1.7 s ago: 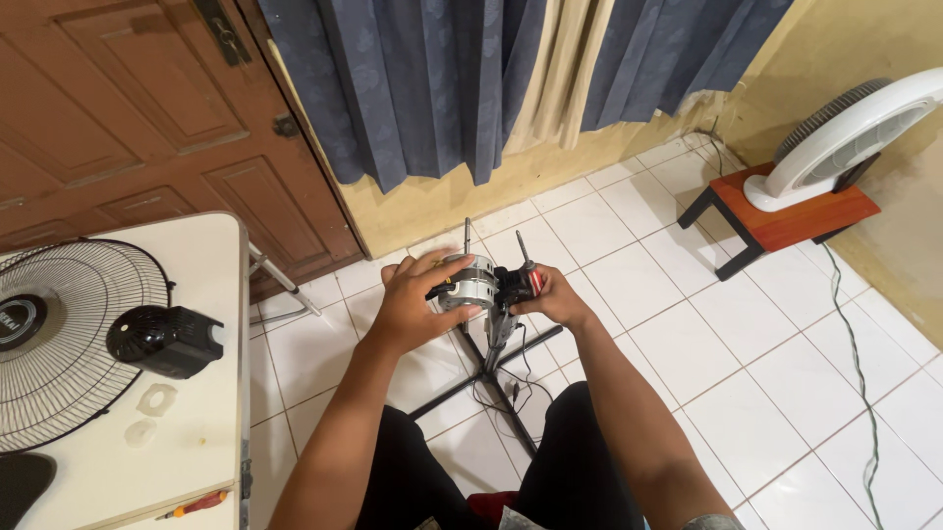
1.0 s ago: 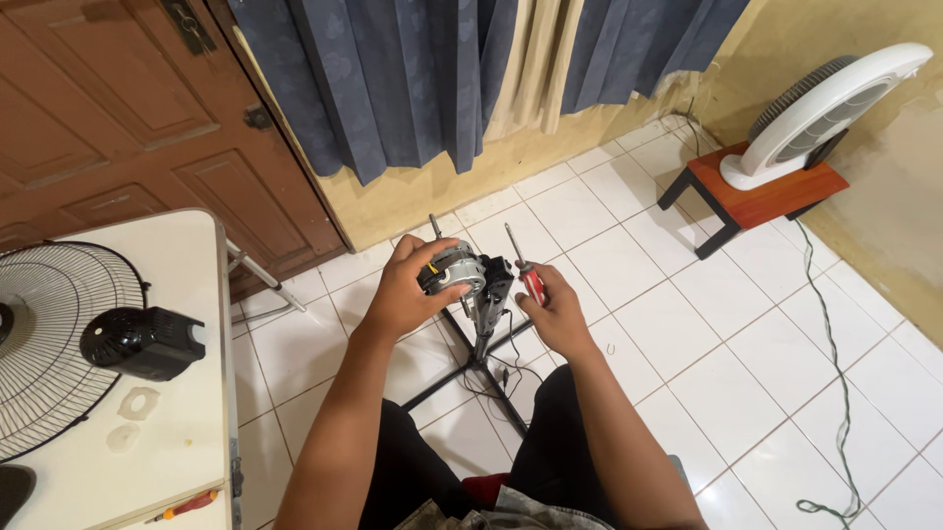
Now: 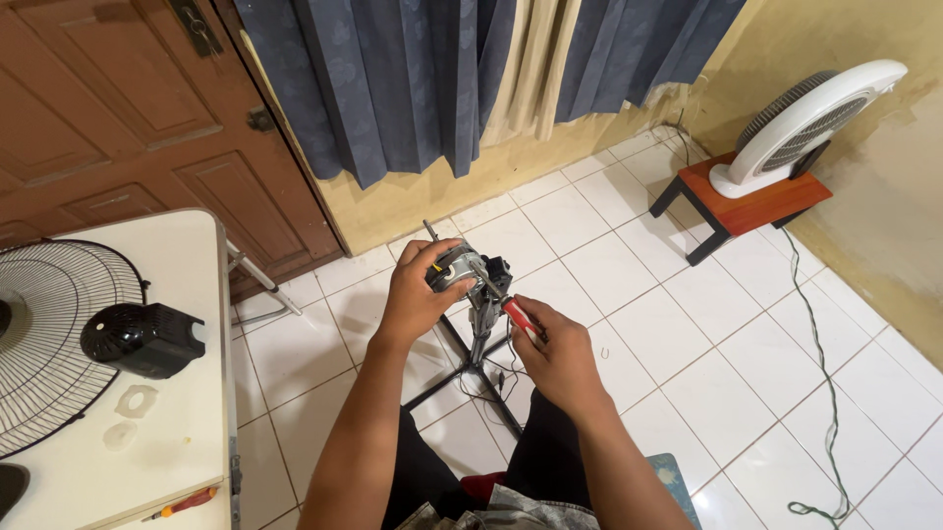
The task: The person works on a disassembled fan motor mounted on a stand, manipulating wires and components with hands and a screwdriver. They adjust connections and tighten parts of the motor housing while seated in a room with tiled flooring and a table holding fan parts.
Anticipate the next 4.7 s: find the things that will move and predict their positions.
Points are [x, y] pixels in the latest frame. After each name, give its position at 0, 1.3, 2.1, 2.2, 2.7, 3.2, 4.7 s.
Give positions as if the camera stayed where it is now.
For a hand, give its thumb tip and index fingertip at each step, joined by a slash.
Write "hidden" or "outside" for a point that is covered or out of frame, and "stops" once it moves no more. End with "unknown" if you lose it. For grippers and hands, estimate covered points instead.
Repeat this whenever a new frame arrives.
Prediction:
red and white striped screwdriver: [513, 309] [499, 304] [493, 288] [495, 287] [500, 281] [503, 283] [496, 289]
left hand: [471, 285]/[459, 242] [465, 282]/[448, 243] [464, 271]/[446, 238] stops
right hand: [518, 329]/[518, 298] [511, 337]/[514, 313] [503, 322]/[512, 296] [507, 320]/[512, 294] [512, 303]/[502, 295] [505, 291]/[521, 278] [493, 306]/[529, 287]

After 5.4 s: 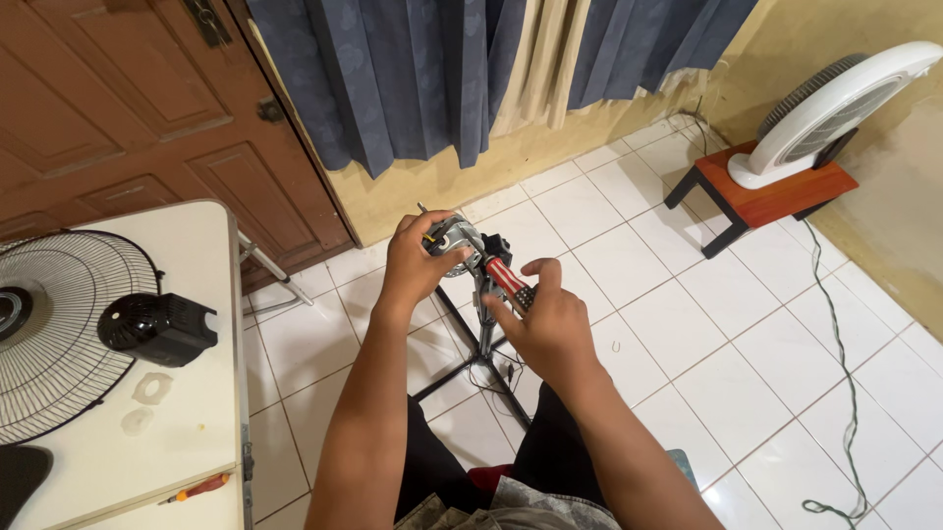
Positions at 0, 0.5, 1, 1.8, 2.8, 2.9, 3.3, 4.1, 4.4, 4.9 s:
right hand: [493, 305]/[530, 278] [509, 287]/[520, 274] [507, 284]/[523, 274] [509, 281]/[524, 268] [517, 306]/[526, 276] [514, 302]/[529, 272] [506, 307]/[518, 280] [513, 290]/[521, 278] [497, 307]/[521, 281] [513, 302]/[523, 274]

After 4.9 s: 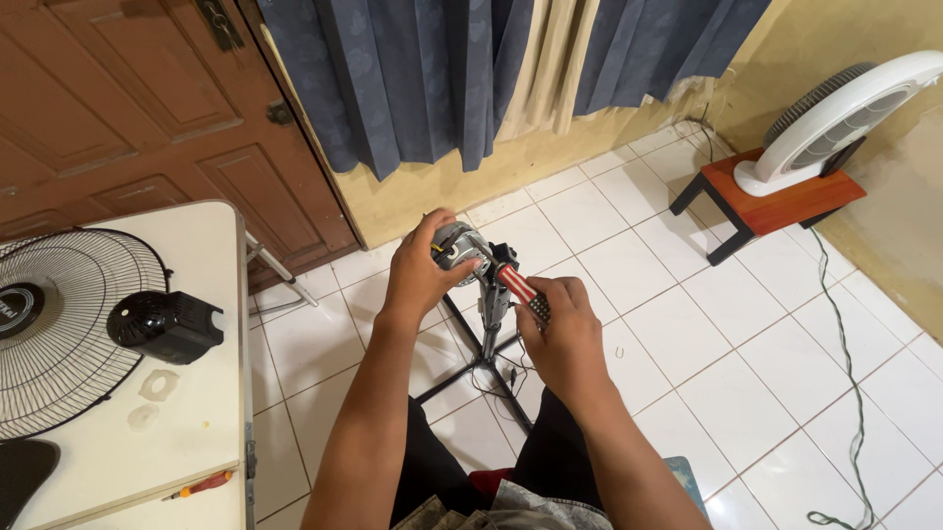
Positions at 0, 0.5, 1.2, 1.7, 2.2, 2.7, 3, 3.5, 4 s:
right hand: [521, 308]/[532, 281] [501, 312]/[531, 285] [517, 293]/[530, 273] [517, 303]/[529, 292] [517, 316]/[532, 289] [508, 321]/[531, 290] [520, 297]/[534, 290] [509, 308]/[526, 293] [518, 320]/[524, 293]

